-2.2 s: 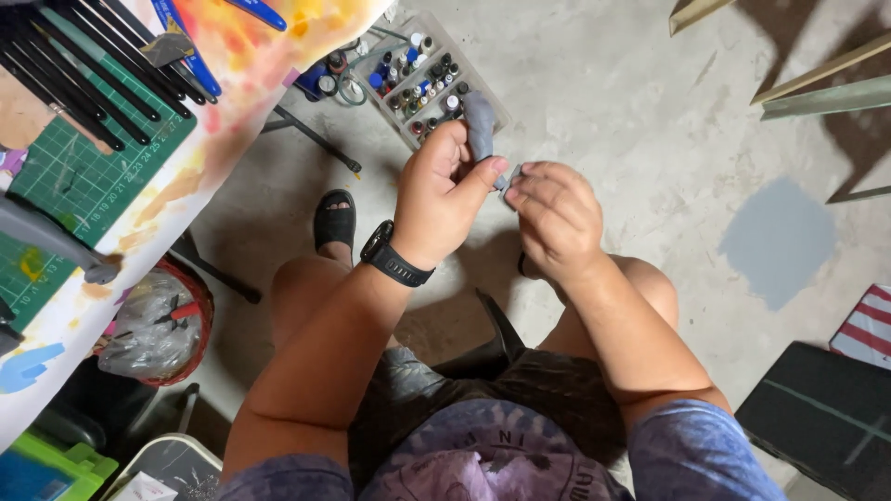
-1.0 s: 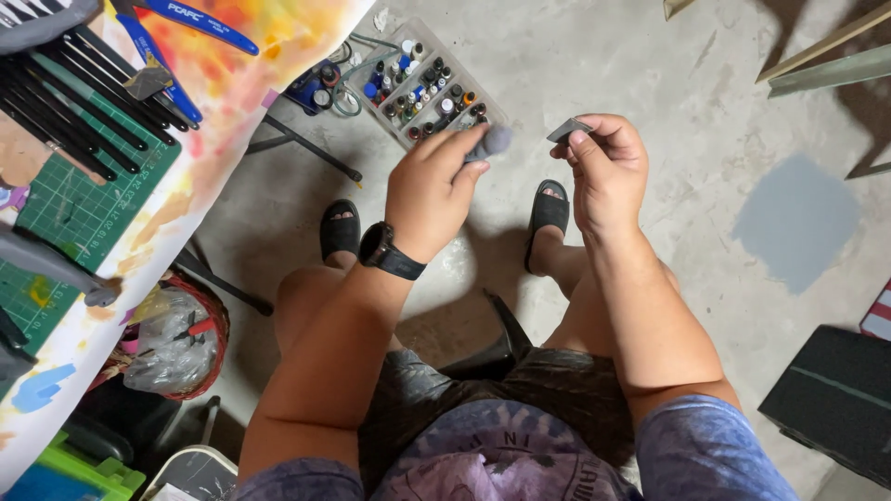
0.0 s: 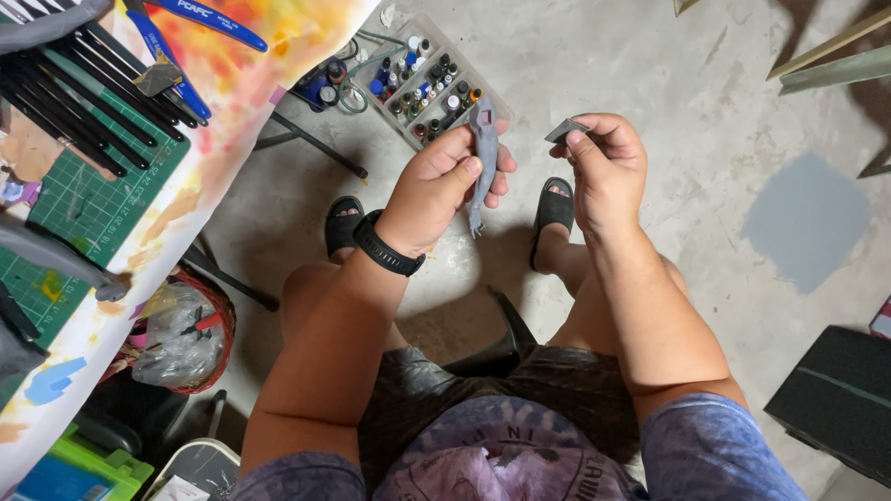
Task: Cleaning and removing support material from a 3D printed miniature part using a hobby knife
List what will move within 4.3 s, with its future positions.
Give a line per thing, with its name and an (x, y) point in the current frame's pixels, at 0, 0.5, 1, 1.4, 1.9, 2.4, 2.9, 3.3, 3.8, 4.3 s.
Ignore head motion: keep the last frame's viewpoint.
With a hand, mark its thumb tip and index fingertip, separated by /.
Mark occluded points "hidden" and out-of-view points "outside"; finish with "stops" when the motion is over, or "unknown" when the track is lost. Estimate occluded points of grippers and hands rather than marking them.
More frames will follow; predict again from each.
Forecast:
gray miniature arm part: (484, 163) (493, 171) (508, 203) (509, 211) (505, 215) (509, 215) (507, 215) (504, 210) (502, 206) (500, 197)
gray and yellow sanding pad: (565, 131) (564, 136) (531, 175) (540, 179) (533, 192) (535, 195) (545, 184) (548, 195) (551, 202) (512, 216)
left hand: (480, 160)/(503, 127) (491, 166)/(489, 97) (507, 198)/(521, 128) (511, 204)/(527, 137) (507, 207)/(527, 144) (508, 213)/(531, 152) (508, 209)/(527, 152) (507, 199)/(523, 140) (503, 206)/(520, 131) (501, 192)/(518, 122)
right hand: (569, 130)/(576, 122) (570, 140)/(573, 137) (538, 189)/(532, 182) (536, 193)/(525, 185) (539, 231)/(516, 209) (535, 221)/(514, 212) (548, 221)/(524, 203) (529, 248)/(503, 230) (547, 231)/(543, 205) (504, 235)/(486, 224)

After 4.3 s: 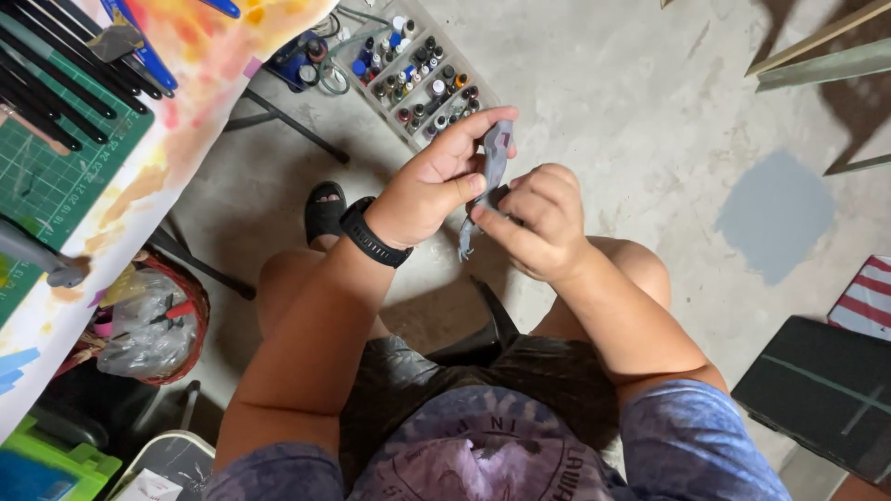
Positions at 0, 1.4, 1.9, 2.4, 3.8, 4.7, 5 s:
gray miniature arm part: (489, 184) (492, 185) (499, 190) (510, 208) (416, 117) (225, 415) (233, 474)
gray and yellow sanding pad: (501, 203) (506, 202) (535, 176) (528, 166) hidden hidden hidden
worn gray sandpaper piece: (114, 43) (114, 43) (114, 43) (114, 43) (159, 54) (226, 407) hidden
left hand: (489, 178)/(509, 107) (492, 167)/(499, 113) (497, 170)/(503, 113) (512, 193)/(519, 146) (427, 115)/(428, 103) (236, 399)/(220, 391) (238, 474)/(234, 469)
right hand: (492, 222)/(474, 211) (496, 206)/(508, 201) (524, 183)/(535, 171) (516, 169)/(532, 163) (206, 39)/outside (255, 374)/(263, 369) (258, 406)/(254, 409)

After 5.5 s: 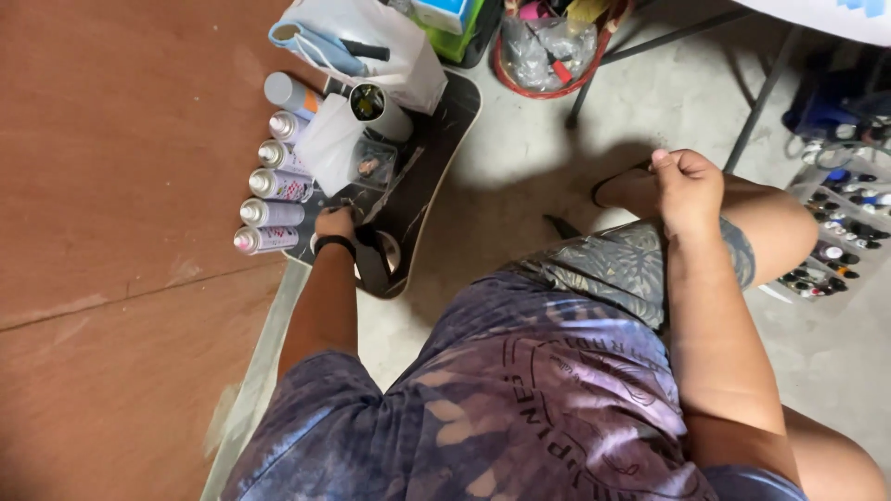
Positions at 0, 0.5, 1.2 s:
left hand: (351, 209)/(342, 210) (437, 171)/(433, 162) outside
right hand: (661, 151)/(656, 164) (668, 151)/(661, 147) (836, 295)/(833, 293)

